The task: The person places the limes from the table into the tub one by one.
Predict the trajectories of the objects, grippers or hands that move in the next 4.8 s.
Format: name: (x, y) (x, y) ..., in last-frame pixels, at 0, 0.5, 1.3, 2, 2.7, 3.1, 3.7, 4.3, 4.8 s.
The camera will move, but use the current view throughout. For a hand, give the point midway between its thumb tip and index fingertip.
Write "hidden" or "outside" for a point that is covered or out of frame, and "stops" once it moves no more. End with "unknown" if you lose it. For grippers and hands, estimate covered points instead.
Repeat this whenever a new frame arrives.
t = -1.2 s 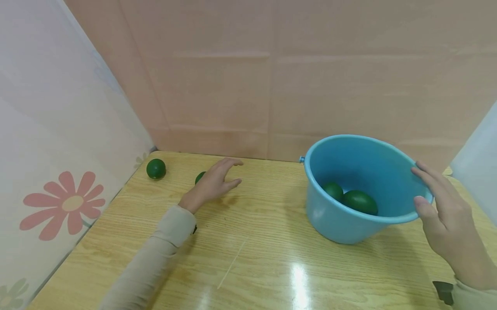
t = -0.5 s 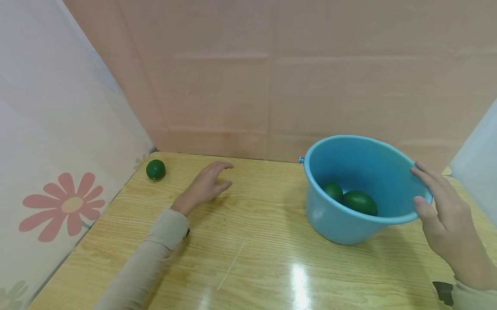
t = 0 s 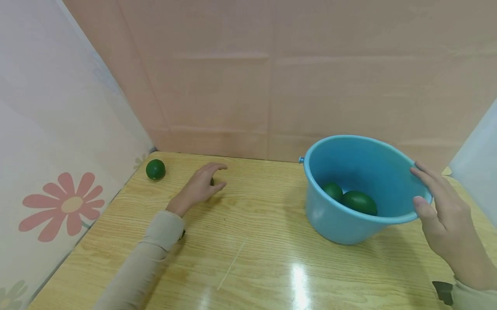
green lime: (210, 182) (210, 182) (206, 182) (208, 184) (210, 186) (211, 185) (216, 182) (224, 180) (232, 176)
left hand: (229, 176) (223, 176) (217, 181) (216, 185) (218, 188) (219, 187) (225, 182) (234, 180) (242, 176)

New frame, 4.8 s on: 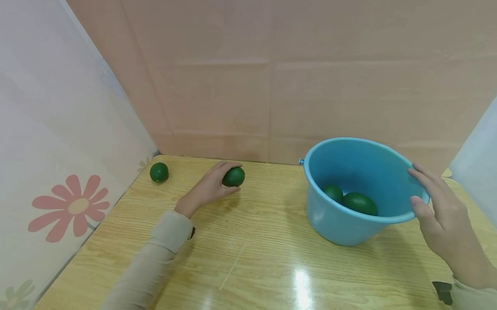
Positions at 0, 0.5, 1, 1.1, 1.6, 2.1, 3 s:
green lime: (234, 177) (240, 175) (245, 173) (248, 172) (253, 170) (263, 167) (277, 160)
left hand: (244, 178) (251, 177) (257, 175) (258, 174) (265, 172) (276, 169) (291, 162)

